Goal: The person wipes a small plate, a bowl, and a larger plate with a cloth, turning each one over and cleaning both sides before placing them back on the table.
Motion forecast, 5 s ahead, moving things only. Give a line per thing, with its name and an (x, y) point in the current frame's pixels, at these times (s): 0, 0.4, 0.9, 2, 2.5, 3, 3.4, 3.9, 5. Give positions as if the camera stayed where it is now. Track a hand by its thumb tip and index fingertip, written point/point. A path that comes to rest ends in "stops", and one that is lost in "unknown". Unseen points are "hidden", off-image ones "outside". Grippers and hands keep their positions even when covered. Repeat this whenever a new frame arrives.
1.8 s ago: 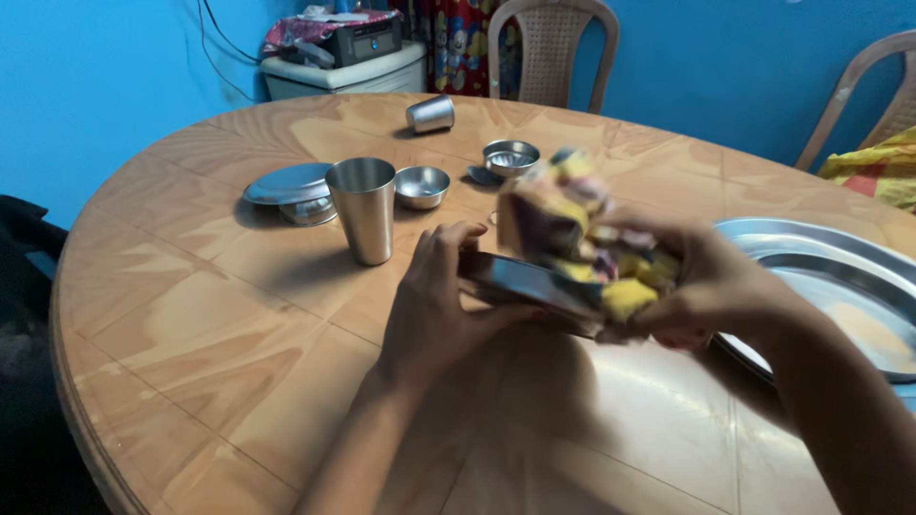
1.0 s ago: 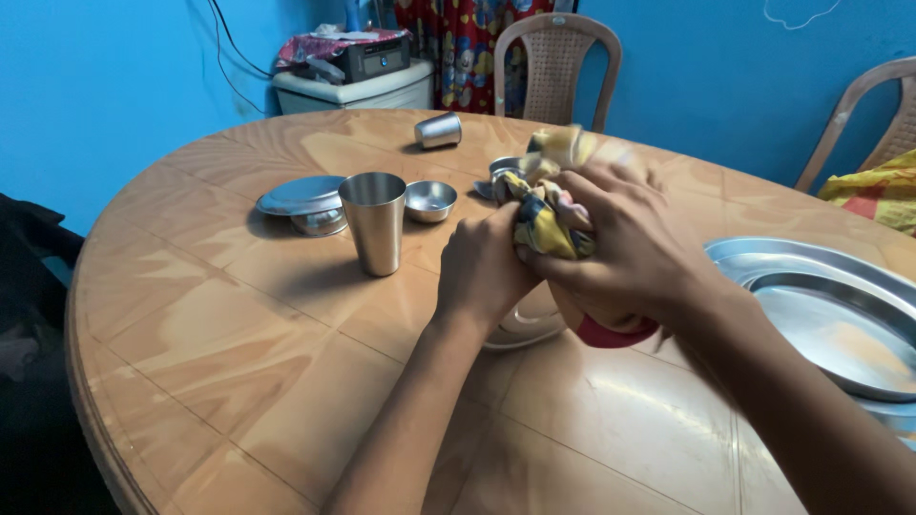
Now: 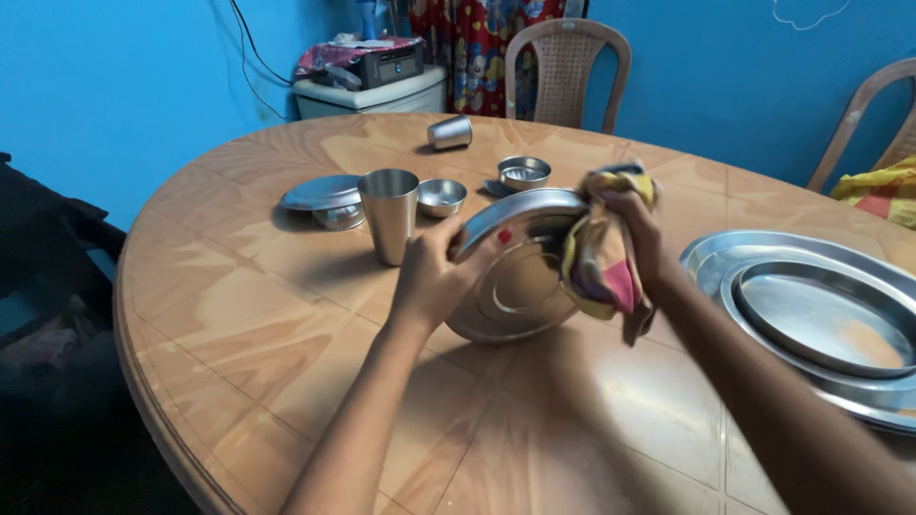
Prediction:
yellow and pink patterned cloth: (607, 250) (566, 227) (604, 227) (574, 217) (612, 228) (611, 282) (587, 225) (614, 265) (573, 230)
small steel plate with ring grooves: (518, 269) (530, 272) (520, 263) (547, 276) (538, 267) (517, 277) (548, 273) (521, 260) (542, 291)
left hand: (499, 233)/(469, 252) (503, 172)/(511, 205) (454, 191)/(472, 225) (506, 182)/(504, 217) (465, 196)/(473, 225) (420, 239)/(436, 275) (512, 179)/(514, 205) (439, 210)/(456, 245) (516, 198)/(513, 226)
right hand: (624, 192)/(605, 182) (537, 190)/(554, 180) (606, 172)/(583, 172) (553, 181)/(557, 168) (620, 180)/(597, 185) (644, 233)/(613, 225) (575, 188)/(553, 176) (639, 219)/(611, 207) (563, 197)/(548, 171)

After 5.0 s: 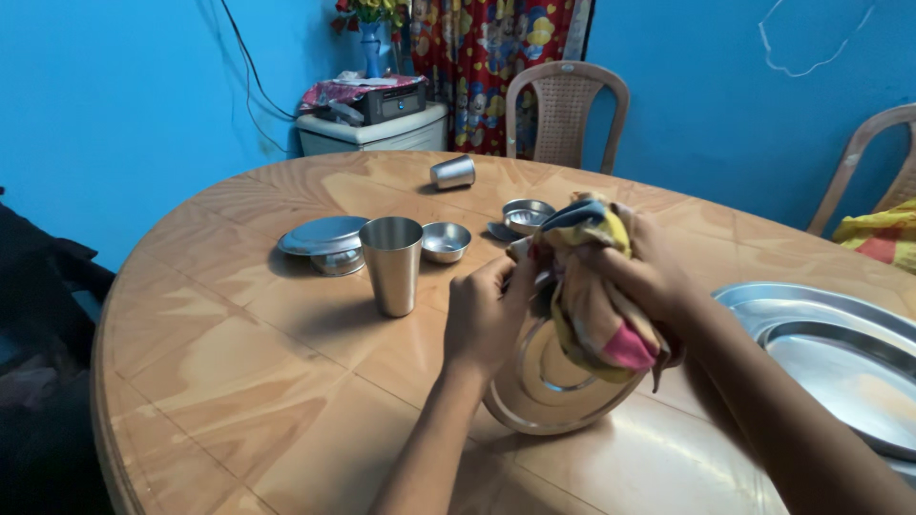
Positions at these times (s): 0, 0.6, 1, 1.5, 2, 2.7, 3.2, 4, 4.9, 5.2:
yellow and pink patterned cloth: (594, 290) (655, 342) (665, 294) (613, 287) (596, 359) (504, 336) (569, 350) (497, 354) (571, 409) (537, 399)
small steel plate with ring grooves: (561, 358) (550, 351) (591, 356) (574, 350) (531, 358) (540, 357) (520, 356) (530, 360) (511, 343) (500, 338)
left hand: (533, 256)/(527, 283) (477, 277)/(485, 310) (504, 312)/(516, 342) (482, 304)/(532, 310) (438, 328)/(486, 318) (444, 338)/(481, 320) (431, 330)/(477, 318) (460, 342)/(466, 329) (422, 338)/(464, 322) (425, 343)/(465, 325)
right hand: (583, 257)/(565, 226) (683, 308)/(651, 269) (680, 241)/(646, 231) (623, 256)/(614, 238) (591, 350)/(592, 308) (452, 362)/(444, 322) (555, 339)/(540, 319) (463, 373)/(448, 332) (542, 410)/(538, 353) (494, 423)/(477, 366)

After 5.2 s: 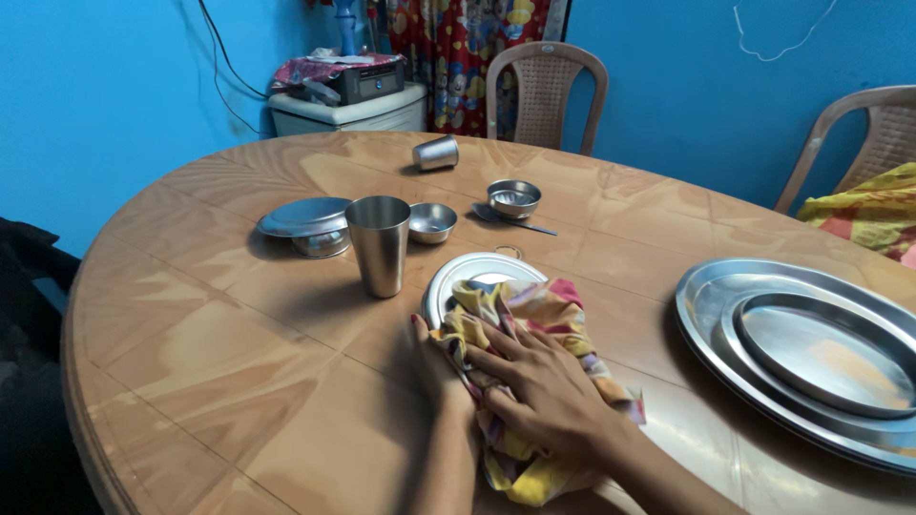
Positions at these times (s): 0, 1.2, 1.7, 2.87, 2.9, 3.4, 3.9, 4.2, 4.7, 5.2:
yellow and pink patterned cloth: (530, 369) (560, 361) (507, 326) (537, 332) (536, 335) (494, 298) (593, 245) (666, 285) (563, 263) (536, 275)
small steel plate with ring grooves: (490, 315) (486, 315) (474, 301) (485, 310) (484, 307) (512, 308) (546, 308) (573, 305) (510, 309) (489, 323)
left hand: (415, 321)/(454, 303) (400, 324)/(437, 305) (404, 318)/(451, 288) (416, 306)/(454, 294) (418, 305)/(457, 291) (497, 299)/(507, 286) (512, 287)/(520, 335) (516, 298)/(515, 348) (502, 311)/(496, 321) (484, 310)/(486, 305)
right hand: (488, 393)/(469, 340) (553, 435)/(539, 333) (498, 406)/(464, 351) (535, 364)/(534, 304) (534, 370)/(529, 307) (472, 332)/(442, 263) (588, 239)/(571, 215) (654, 266)/(636, 252) (567, 193)/(546, 186) (530, 241)/(506, 227)

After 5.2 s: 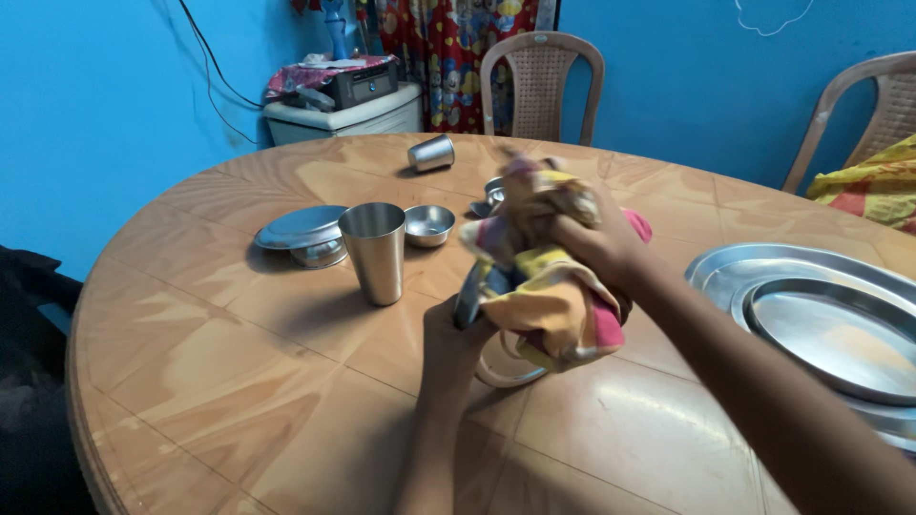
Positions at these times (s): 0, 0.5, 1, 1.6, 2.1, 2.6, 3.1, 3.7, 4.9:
yellow and pink patterned cloth: (551, 272) (539, 289) (553, 303) (659, 214) (568, 321) (569, 331) (571, 330) (575, 320) (541, 361)
small steel plate with ring grooves: (504, 323) (482, 296) (519, 266) (559, 330) (551, 347) (564, 357) (566, 351) stops
left hand: (498, 310)/(499, 304) (450, 303)/(447, 293) (505, 301)/(520, 309) (591, 408)/(566, 389) (493, 325)/(491, 332) (488, 333)/(494, 312) (489, 327)/(495, 311) (486, 332)/(487, 312) (476, 326)/(461, 294)
right hand: (543, 238)/(517, 224) (568, 278)/(549, 271) (525, 312)/(535, 273) (670, 189)/(636, 180) (562, 360)/(557, 316) (555, 372)/(554, 320) (553, 371)/(551, 319) (554, 359)/(547, 298) (520, 374)/(504, 334)

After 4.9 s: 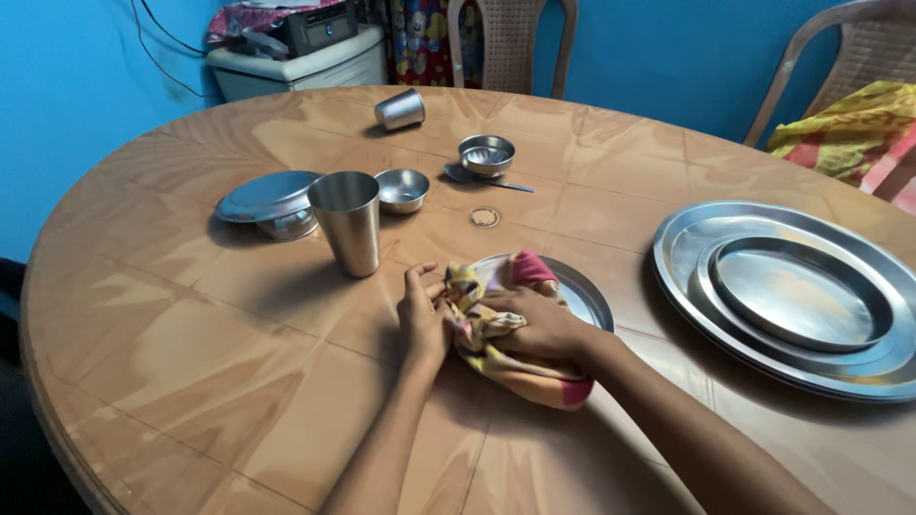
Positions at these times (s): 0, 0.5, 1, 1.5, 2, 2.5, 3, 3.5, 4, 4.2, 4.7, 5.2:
yellow and pink patterned cloth: (512, 329) (636, 322) (544, 276) (521, 341) (520, 325) (573, 351) (587, 321) (527, 337) (537, 349) (530, 374) (666, 294) (628, 308)
small steel plate with ring grooves: (535, 312) (525, 326) (523, 338) (511, 338) (522, 356) (516, 346) (515, 351) (505, 355) (508, 350) (515, 336) (481, 303) (659, 207)
left hand: (449, 297)/(433, 266) (448, 292)/(443, 279) (447, 290)/(438, 274) (438, 292)/(431, 275) (442, 298)/(434, 284) (444, 294)/(432, 283) (440, 294)/(429, 282) (436, 295)/(422, 285) (435, 293)/(430, 277) (439, 291)/(433, 276) (408, 260)/(403, 260) (574, 190)/(585, 187)
right hand: (493, 343)/(477, 304) (582, 319)/(569, 292) (493, 295)/(496, 268) (565, 402)/(506, 373) (498, 350)/(479, 297) (582, 377)/(556, 386) (565, 362)/(527, 329) (496, 373)/(459, 337) (508, 358)/(504, 311) (477, 386)/(470, 348) (653, 228)/(633, 229) (635, 242)/(616, 243)

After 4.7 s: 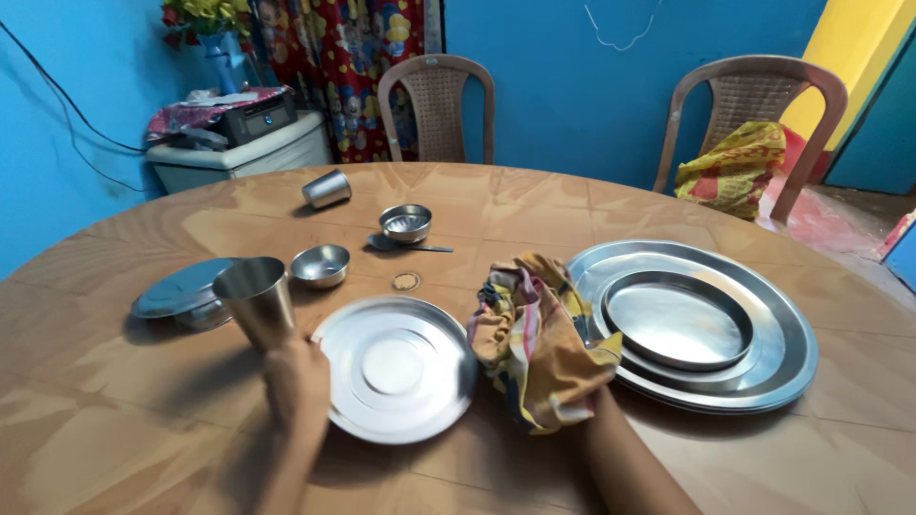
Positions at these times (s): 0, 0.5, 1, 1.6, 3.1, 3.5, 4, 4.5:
yellow and pink patterned cloth: (541, 340) (524, 356) (514, 328) (513, 308) (496, 274) (420, 326) (466, 342) (401, 355)
small steel plate with ring grooves: (392, 369) (552, 256) (664, 300) (681, 311) stops
small steel bowl: (405, 223) (405, 223) (405, 223) (405, 223) (429, 319) (420, 319) (408, 320) (413, 326)
left hand: (313, 338)/(310, 338) (469, 251)/(480, 247) (586, 277)/(586, 276) (460, 228)/(459, 214) (421, 361)/(412, 320) (425, 366)/(412, 322) (414, 344)/(383, 285) (360, 312)/(385, 291)
right hand: (522, 282)/(504, 285) (523, 294)/(506, 297) (532, 311)/(515, 313) (510, 260)/(492, 260) (496, 251)/(490, 243) (411, 353)/(410, 300) (440, 341)/(431, 338) (395, 388)/(378, 346)

